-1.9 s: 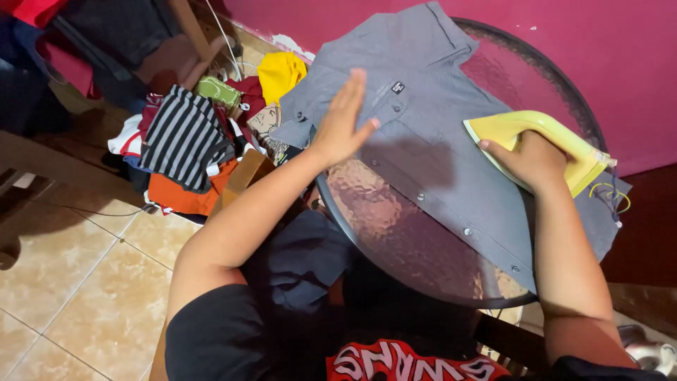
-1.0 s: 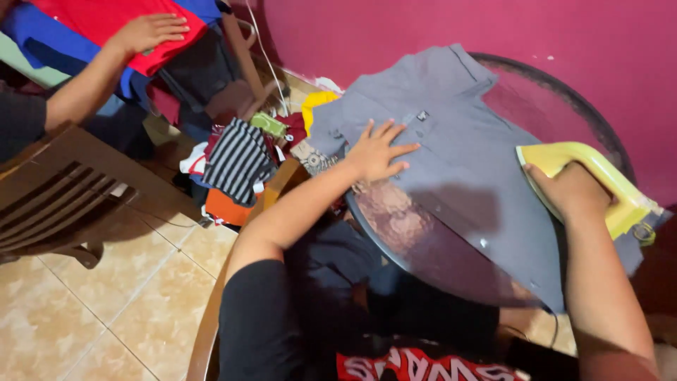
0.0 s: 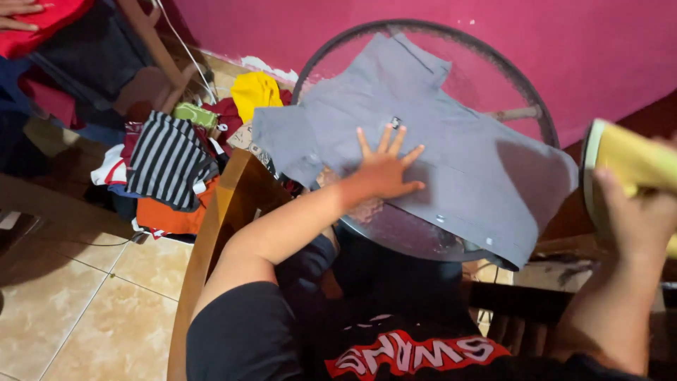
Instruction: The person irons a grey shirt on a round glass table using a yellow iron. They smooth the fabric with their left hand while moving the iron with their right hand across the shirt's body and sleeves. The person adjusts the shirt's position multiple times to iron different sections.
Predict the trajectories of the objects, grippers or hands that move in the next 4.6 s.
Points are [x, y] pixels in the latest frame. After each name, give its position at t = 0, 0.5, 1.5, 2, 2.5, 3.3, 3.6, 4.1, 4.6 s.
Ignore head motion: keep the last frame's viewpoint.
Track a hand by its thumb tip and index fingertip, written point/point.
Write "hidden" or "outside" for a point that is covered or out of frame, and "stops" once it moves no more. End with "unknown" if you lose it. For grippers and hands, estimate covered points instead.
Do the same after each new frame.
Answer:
yellow iron: [629, 175] [459, 122] [503, 124] [398, 89] [395, 94] [390, 96] [387, 102] [384, 104] [389, 99]
grey button-up shirt: [423, 153] [409, 141] stops
left hand: [426, 185]/[423, 146] [355, 189]/[356, 148] [366, 178]/[362, 137] [343, 157]/[320, 116] [346, 154]/[326, 120] [322, 156]/[290, 102] [320, 163]/[290, 107] [338, 162]/[324, 96] [342, 156]/[320, 112]
right hand: [602, 167]/[658, 142] [418, 125]/[445, 115] [455, 117]/[490, 129] [360, 99]/[380, 78] [359, 122]/[359, 93] [357, 131]/[354, 95] [356, 142]/[349, 108] [358, 139]/[352, 100] [356, 125]/[361, 96]

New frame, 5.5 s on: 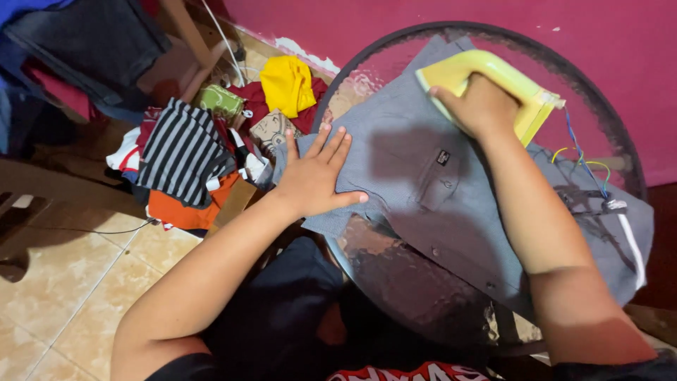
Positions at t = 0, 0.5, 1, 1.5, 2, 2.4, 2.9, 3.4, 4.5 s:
yellow iron: [489, 92] [507, 61] [528, 43] [456, 114] [494, 37] [514, 176] [523, 181] [561, 191] [553, 192]
grey button-up shirt: [450, 185] [450, 185] [450, 185] [450, 185] [450, 185] [446, 207] [474, 194] [469, 201] [465, 204]
left hand: [367, 197]/[348, 138] [367, 198]/[347, 137] [372, 198]/[351, 135] [368, 197]/[349, 137] [374, 191]/[360, 132] [366, 198]/[341, 191] [460, 112]/[448, 80] [441, 93]/[417, 66] [486, 101]/[469, 61]
right hand: [431, 93]/[469, 79] [456, 47]/[492, 56] [474, 33]/[512, 35] [398, 120]/[435, 92] [437, 34]/[482, 39] [453, 187]/[482, 113] [465, 191]/[479, 151] [489, 184]/[522, 143] [492, 198]/[508, 154]

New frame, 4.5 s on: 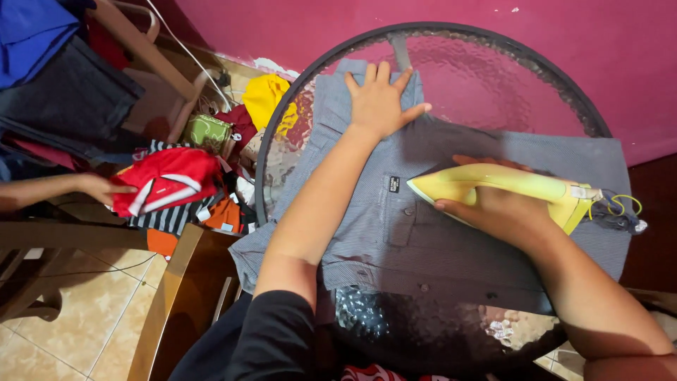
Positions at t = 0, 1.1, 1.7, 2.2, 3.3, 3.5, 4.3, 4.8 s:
left hand: [430, 106]/[409, 68] [437, 109]/[439, 71] [428, 89]/[431, 65] [418, 91]/[441, 76] [424, 90]/[431, 79] [426, 84]/[425, 75] [428, 88]/[433, 79] [425, 91]/[425, 89]

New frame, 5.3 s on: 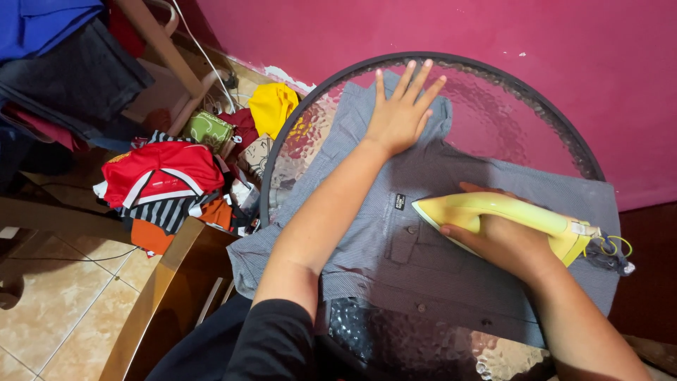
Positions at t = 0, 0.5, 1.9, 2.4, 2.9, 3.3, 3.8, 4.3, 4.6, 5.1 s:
yellow iron: [501, 223] [501, 225] [502, 225] [501, 225] [505, 208] [509, 228] [493, 238] stops
grey button-up shirt: [431, 228] [430, 229] [431, 228] [430, 229] [413, 219] stops
left hand: [430, 111]/[443, 79] [437, 129]/[413, 88] [447, 153]/[444, 115] [450, 157]/[455, 122] [447, 139]/[449, 100] [387, 269]/[416, 226] outside outside outside outside
right hand: [445, 231]/[462, 185] [444, 231]/[461, 186] [443, 231]/[461, 187] [443, 231]/[460, 189] [443, 207]/[477, 189] [461, 233]/[492, 195] outside/[512, 378] outside/[525, 379] outside/[541, 365] [546, 358]/[566, 379]

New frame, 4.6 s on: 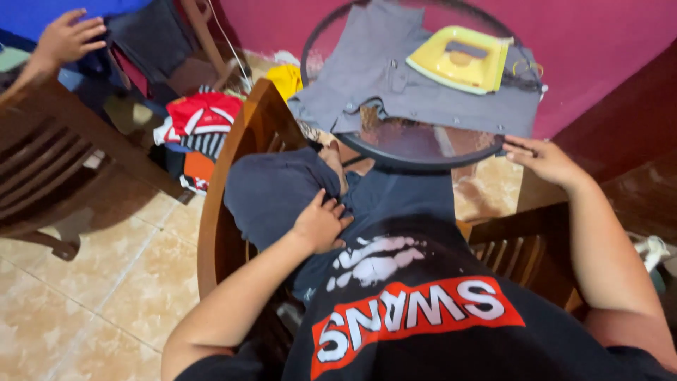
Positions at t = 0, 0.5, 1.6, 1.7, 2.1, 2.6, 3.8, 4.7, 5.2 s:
yellow iron: [461, 60] [461, 60] [461, 76] [458, 70] [393, 33] [399, 5] [383, 44] [395, 25] [397, 23]
left hand: [345, 246]/[352, 217] [346, 231]/[355, 198] [327, 106]/[330, 83] [329, 107]/[330, 84] [330, 108]/[333, 85] [333, 107]/[335, 83] [329, 108]/[327, 90] [345, 120]/[341, 90] [324, 208]/[335, 192]
right hand: [508, 156]/[504, 136] [501, 110]/[518, 133] [455, 73]/[478, 57] [453, 68]/[464, 46] [379, 33]/[395, 18] outside [379, 47]/[387, 32] [368, 26]/[383, 9] [376, 233]/[350, 188]

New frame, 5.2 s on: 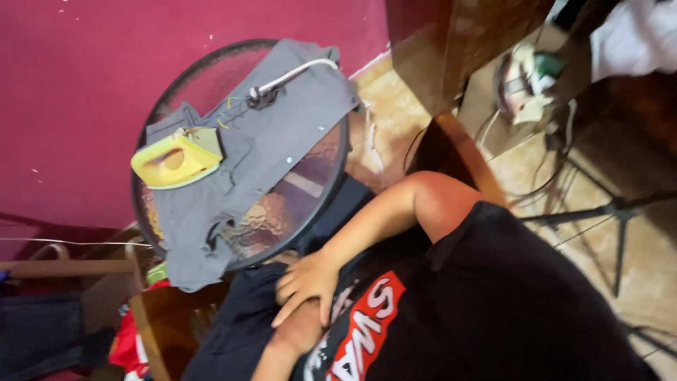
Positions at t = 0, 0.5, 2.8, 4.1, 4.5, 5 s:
yellow iron: [178, 159] [178, 159] [178, 159] hidden [221, 192] [214, 200]
left hand: [292, 315]/[287, 295] outside outside/[327, 380] [222, 246]/[174, 236] [217, 245]/[166, 234] [213, 248]/[162, 237]
right hand: [331, 327]/[277, 325] [412, 251]/[409, 249] [319, 205]/[292, 173] unknown

